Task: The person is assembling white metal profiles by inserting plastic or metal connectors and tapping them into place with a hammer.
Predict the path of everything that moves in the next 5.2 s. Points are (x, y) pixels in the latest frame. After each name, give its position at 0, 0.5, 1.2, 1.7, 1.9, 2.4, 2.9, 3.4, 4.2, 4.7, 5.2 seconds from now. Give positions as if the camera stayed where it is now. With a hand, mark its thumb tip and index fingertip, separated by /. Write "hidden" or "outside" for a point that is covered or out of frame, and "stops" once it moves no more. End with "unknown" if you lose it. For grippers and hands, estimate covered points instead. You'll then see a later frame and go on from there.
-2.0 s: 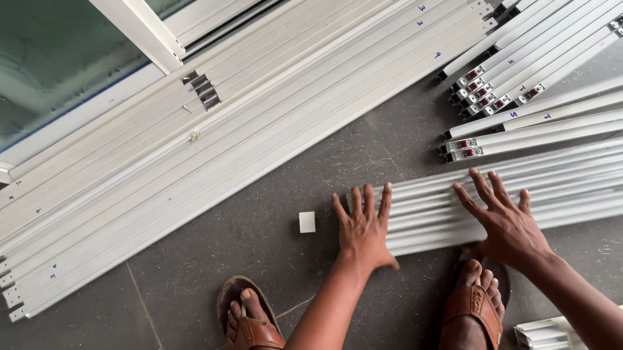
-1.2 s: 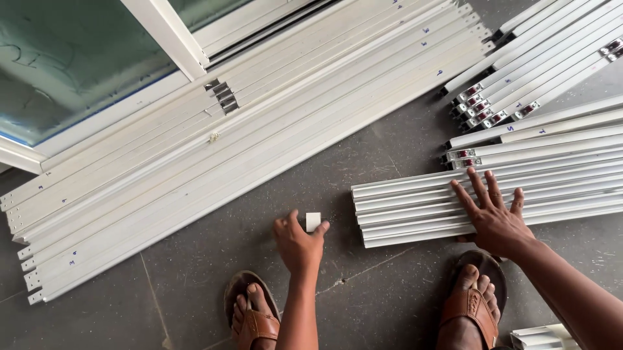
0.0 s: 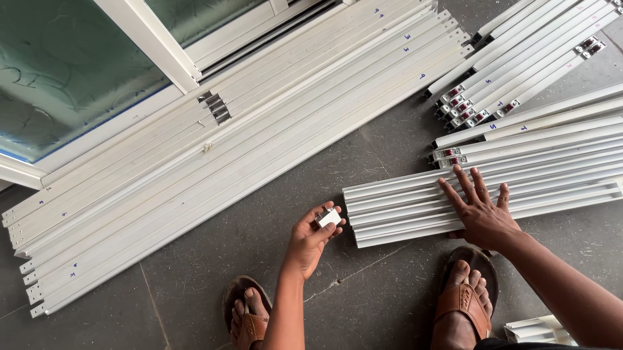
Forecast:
small white metal profile offcut: (328, 218) (366, 242) (365, 238) (364, 237) (365, 237) (364, 239) (364, 239) (360, 242) (361, 223) (363, 227) (364, 229)
hammer with reddish-brown handle: hidden hidden (527, 280) (527, 280) (527, 280) (531, 274) (435, 259) (416, 261) (430, 256) stops
left hand: (335, 223)/(334, 204) (372, 245)/(373, 233) (367, 242)/(363, 231) (366, 238)/(362, 231) (367, 240)/(362, 230) (368, 241)/(361, 230) (368, 243)/(361, 232) (366, 243)/(360, 234) (363, 227)/(357, 225) (363, 230)/(360, 219) (363, 232)/(363, 220)
right hand: (446, 238)/(441, 183) (446, 236)/(441, 180) (444, 233)/(441, 178) (445, 233)/(442, 178) (447, 237)/(443, 178) (527, 297)/(543, 289) (454, 284)/(435, 242) (443, 280)/(408, 243) (443, 278)/(427, 237) (438, 277)/(425, 238) (434, 277)/(425, 237)

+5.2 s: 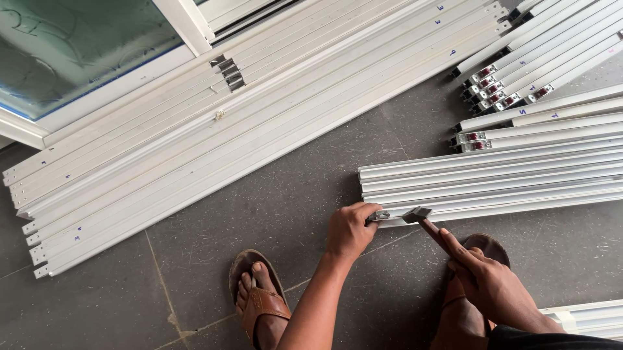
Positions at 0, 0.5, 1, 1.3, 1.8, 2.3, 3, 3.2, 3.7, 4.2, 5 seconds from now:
small white metal profile offcut: (379, 216) (377, 217) (379, 216) (378, 218) (380, 219) (377, 189) (376, 201) (375, 201) (374, 203) (372, 202) (367, 206)
hammer with reddish-brown handle: (452, 249) (451, 249) (453, 248) (442, 243) (455, 244) (453, 247) (452, 246) (452, 247) (451, 246) (443, 236) (429, 229)
left hand: (378, 219)/(380, 206) (380, 221)/(379, 207) (381, 222)/(380, 209) (382, 224)/(380, 211) (381, 225)/(378, 209) (382, 196)/(373, 184) (373, 206)/(371, 195) (372, 205)/(371, 196) (372, 205)/(369, 197) stops
right hand: (450, 269)/(444, 228) (453, 268)/(443, 228) (451, 261)/(442, 222) (450, 260)/(434, 219) (460, 269)/(450, 226) (456, 270)/(449, 227) (452, 268)/(449, 225) (452, 269)/(449, 227) (457, 270)/(451, 226) (450, 253)/(439, 216) (435, 240)/(407, 209)

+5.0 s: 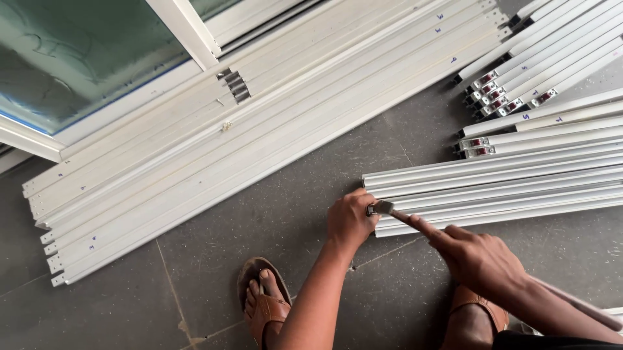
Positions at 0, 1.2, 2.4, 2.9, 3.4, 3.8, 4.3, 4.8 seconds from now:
small white metal profile offcut: (373, 210) (379, 192) (379, 193) (378, 194) (373, 194) (371, 196) (364, 167) (376, 177)
hammer with reddish-brown handle: (433, 234) (457, 236) (455, 236) (449, 222) (432, 216) (426, 215) (447, 216) (447, 216)
left hand: (377, 214)/(374, 206) (379, 196)/(380, 182) (375, 195)/(377, 188) (374, 196)/(376, 187) (374, 197)/(375, 185) (372, 197)/(373, 189) (371, 174)/(360, 159) (379, 183)/(377, 169)
right hand: (441, 245)/(411, 213) (459, 258)/(455, 216) (457, 257)/(455, 214) (453, 243)/(445, 201) (436, 233)/(421, 196) (431, 233)/(414, 196) (453, 235)/(444, 198) (450, 237)/(445, 196)

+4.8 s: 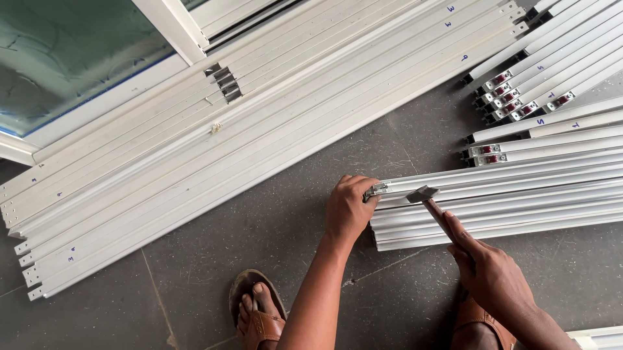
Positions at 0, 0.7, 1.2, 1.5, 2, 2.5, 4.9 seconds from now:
small white metal profile offcut: (376, 190) (376, 190) (376, 189) (375, 190) (377, 189) (374, 192) (247, 234)
hammer with reddish-brown handle: (451, 231) (451, 230) (451, 230) (451, 230) (449, 221) (442, 215) (584, 235)
left hand: (379, 196)/(377, 181) (374, 194)/(376, 181) (375, 194)/(376, 182) (377, 195)/(377, 182) (379, 196)/(377, 183) (377, 197)/(375, 182) (558, 287)/(510, 247)
right hand: (453, 253)/(449, 210) (452, 252)/(450, 212) (453, 252)/(450, 213) (453, 252)/(451, 212) (453, 243)/(448, 205) (437, 233)/(431, 193) unknown

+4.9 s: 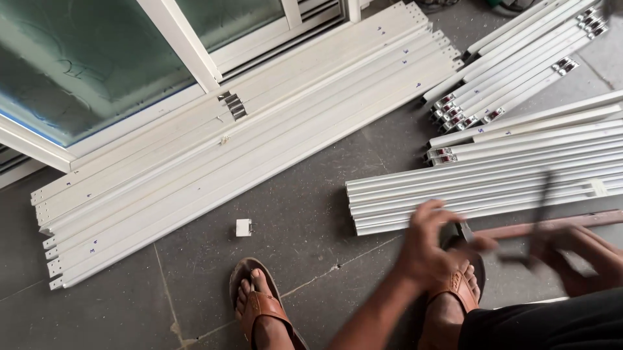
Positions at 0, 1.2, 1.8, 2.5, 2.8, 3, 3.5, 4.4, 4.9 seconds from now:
dark metal pincers: hidden (345, 157) (355, 161) (355, 160) (355, 159) (349, 156) (329, 158) (358, 178) (357, 173)
left hand: (475, 239)/(450, 221) (358, 146)/(348, 122) (358, 171)/(357, 133) (352, 165)/(364, 153) (353, 164)/(363, 143) (340, 156)/(335, 110) (324, 160)/(329, 115) (359, 185)/(360, 141) (356, 175)/(369, 164)

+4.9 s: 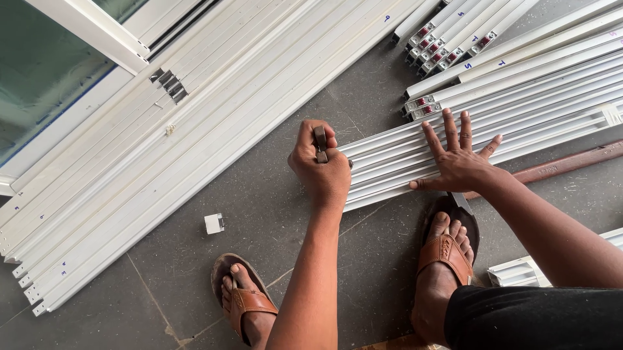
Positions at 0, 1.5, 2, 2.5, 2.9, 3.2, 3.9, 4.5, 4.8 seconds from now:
dark metal pincers: (322, 151) (325, 170) (325, 169) (327, 179) (326, 180) (325, 176) (334, 185) (339, 194) (337, 194)
left hand: (322, 152)/(333, 138) (326, 173)/(344, 134) (328, 173)/(313, 126) (329, 186)/(334, 158) (328, 179)/(338, 168) (324, 178)/(321, 141) (332, 176)/(317, 133) (340, 201)/(338, 160) (337, 198)/(346, 181)

